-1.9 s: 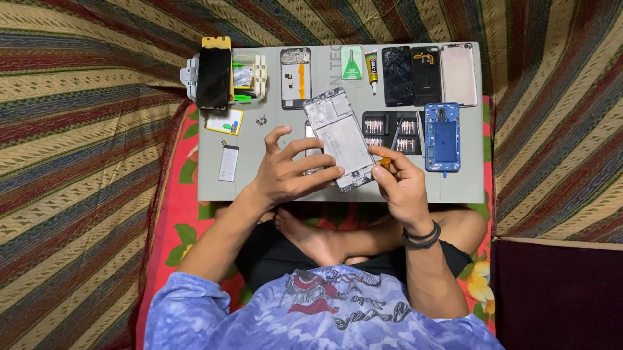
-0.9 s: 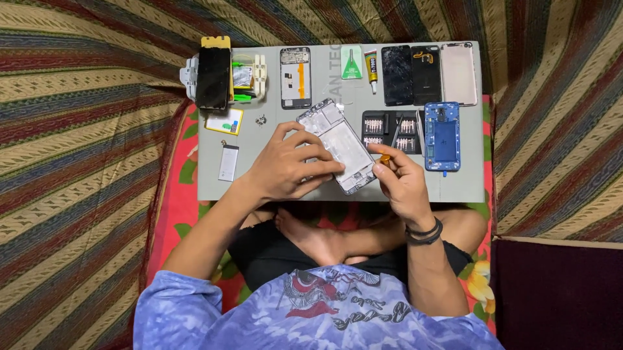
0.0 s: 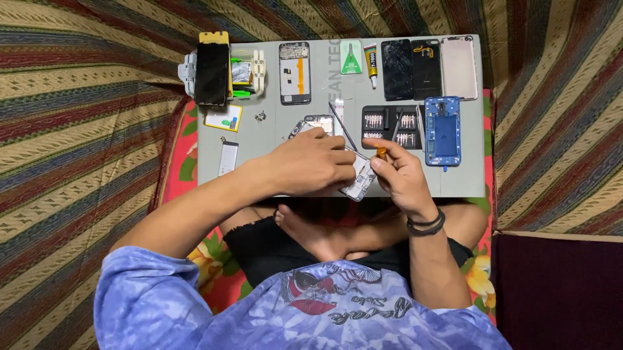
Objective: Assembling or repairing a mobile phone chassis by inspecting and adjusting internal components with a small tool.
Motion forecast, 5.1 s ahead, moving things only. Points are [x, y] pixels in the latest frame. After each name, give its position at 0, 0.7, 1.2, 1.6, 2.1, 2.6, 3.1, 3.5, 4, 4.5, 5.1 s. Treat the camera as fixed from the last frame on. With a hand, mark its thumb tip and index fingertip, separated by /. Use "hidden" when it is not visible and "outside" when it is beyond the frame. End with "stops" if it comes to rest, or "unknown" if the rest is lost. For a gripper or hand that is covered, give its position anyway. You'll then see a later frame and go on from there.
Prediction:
silver phone chassis frame: [341, 165] [341, 154] [342, 156] [340, 154] [342, 151] [343, 140] stops
small orange-handled screwdriver: [382, 154] [382, 152] [384, 151] [385, 151] [387, 148] stops
left hand: [349, 178]/[340, 176] [335, 166]/[335, 170] [342, 172]/[338, 177] [347, 170]/[340, 169] [341, 162]/[337, 159] [267, 94]/[262, 90] [263, 99]/[251, 92] [262, 102]/[262, 94] [258, 99]/[259, 104] [258, 103]/[260, 102] [253, 99]/[250, 110]
right hand: [375, 161]/[367, 141] [375, 159]/[369, 139] [376, 158]/[370, 139] [377, 158]/[371, 138] [381, 155]/[374, 135] stops

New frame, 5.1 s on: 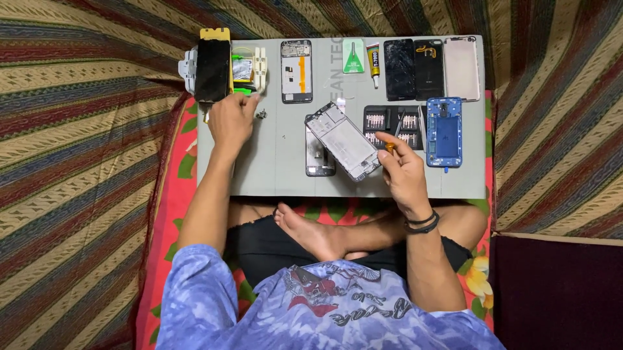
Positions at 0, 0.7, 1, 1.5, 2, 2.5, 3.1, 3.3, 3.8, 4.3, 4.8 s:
silver phone chassis frame: [344, 142] [333, 123] [328, 124] [326, 125] stops
small orange-handled screwdriver: [389, 149] [373, 157] [367, 161] [364, 163] [367, 162] [364, 162] [365, 162] [363, 164] stops
left hand: [254, 100]/[250, 111] [347, 137]/[315, 96] [347, 132]/[323, 108] [336, 120]/[324, 117] [348, 148]/[310, 96] [350, 143]/[323, 110] [346, 146]/[325, 115] [346, 144]/[324, 115] [346, 138]/[326, 120] stops
right hand: [382, 154]/[378, 135] [361, 160]/[362, 139] [354, 162]/[356, 141] [351, 164]/[353, 143] [353, 163]/[357, 144] [351, 163]/[354, 145] [351, 163]/[354, 145] [348, 163]/[352, 144] stops

